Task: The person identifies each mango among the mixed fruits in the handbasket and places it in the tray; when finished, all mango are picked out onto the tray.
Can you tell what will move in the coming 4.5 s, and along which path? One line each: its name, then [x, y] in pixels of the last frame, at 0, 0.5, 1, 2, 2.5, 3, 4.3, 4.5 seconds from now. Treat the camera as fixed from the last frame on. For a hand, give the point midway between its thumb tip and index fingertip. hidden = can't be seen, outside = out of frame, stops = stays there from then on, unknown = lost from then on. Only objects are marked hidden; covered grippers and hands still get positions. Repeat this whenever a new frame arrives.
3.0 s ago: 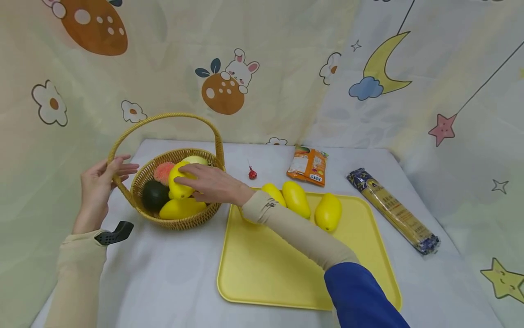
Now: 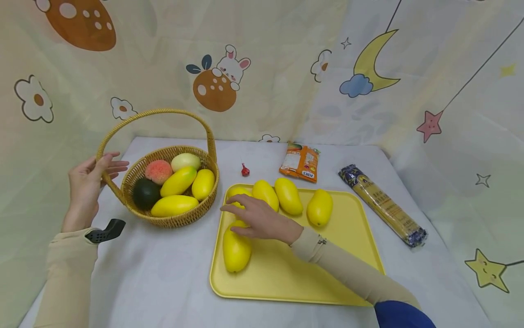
yellow mango: [178, 181] [178, 181] [178, 181] [174, 186] [175, 186] [175, 183] [206, 186] [214, 189]
right hand: [227, 221] [200, 198] [184, 184] [176, 184] [177, 183] [177, 179] [210, 186] [219, 189]

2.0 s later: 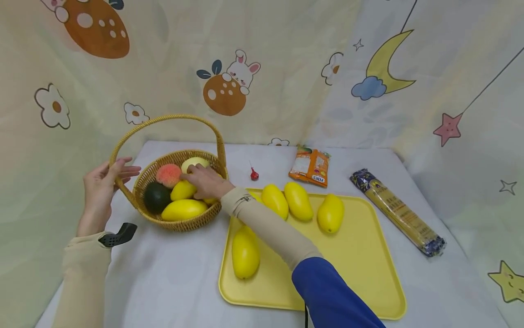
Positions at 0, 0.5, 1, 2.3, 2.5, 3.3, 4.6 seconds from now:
yellow mango: [184, 190] [184, 190] [185, 187] [215, 191] [223, 194] [256, 220] [270, 248]
right hand: [186, 187] [186, 186] [186, 182] [220, 191] [228, 193] [263, 219] [276, 246]

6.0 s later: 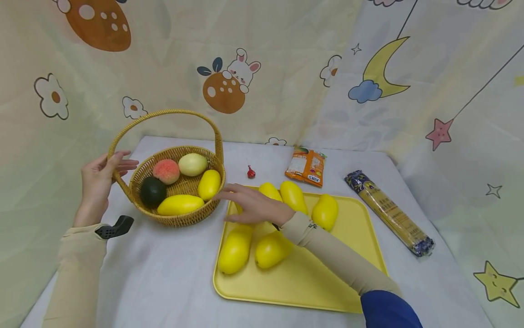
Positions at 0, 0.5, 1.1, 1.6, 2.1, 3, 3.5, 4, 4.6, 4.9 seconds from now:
yellow mango: [180, 205] [180, 205] [177, 205] [177, 205] [177, 206] [177, 196] [195, 194] [230, 199] [273, 209] [288, 214]
right hand: [219, 211] [187, 200] [170, 202] [172, 206] [171, 206] [173, 199] [193, 197] [228, 202] [272, 211] [288, 216]

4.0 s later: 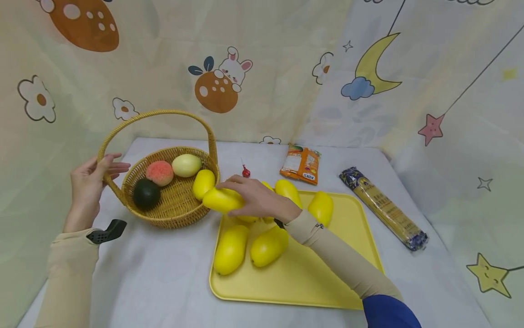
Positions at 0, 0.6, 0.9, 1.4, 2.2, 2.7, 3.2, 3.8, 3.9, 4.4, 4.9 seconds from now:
yellow mango: [224, 200] [268, 209] [283, 213] [295, 220] [289, 231] [296, 230] stops
right hand: [223, 203] [267, 211] [283, 215] [294, 222] [288, 228] [286, 218] [259, 204] [223, 188] [217, 186] [203, 180] [201, 180]

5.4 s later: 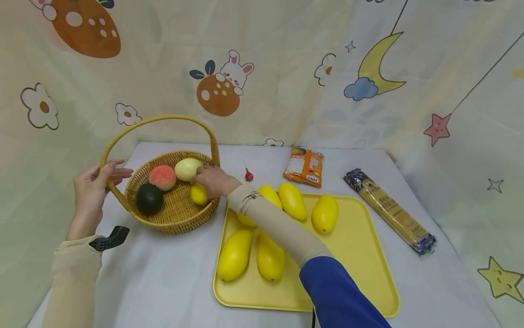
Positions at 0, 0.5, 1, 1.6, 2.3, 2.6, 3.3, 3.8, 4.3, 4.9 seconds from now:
yellow mango: [201, 191] [198, 194] [195, 194] [190, 189] [224, 184] [243, 186] [292, 204] [316, 224] [328, 237] [328, 250]
right hand: [199, 190] [197, 194] [194, 196] [188, 190] [220, 187] [240, 189] [290, 207] [315, 226] [328, 241] [329, 256]

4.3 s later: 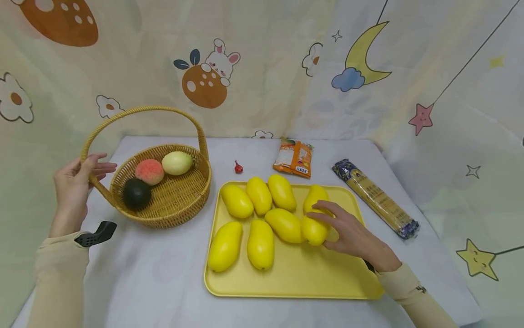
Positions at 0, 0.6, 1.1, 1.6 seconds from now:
yellow mango: [316, 227] [317, 240] [312, 250] [311, 250]
right hand: [317, 231] [318, 245] [313, 254] [312, 254]

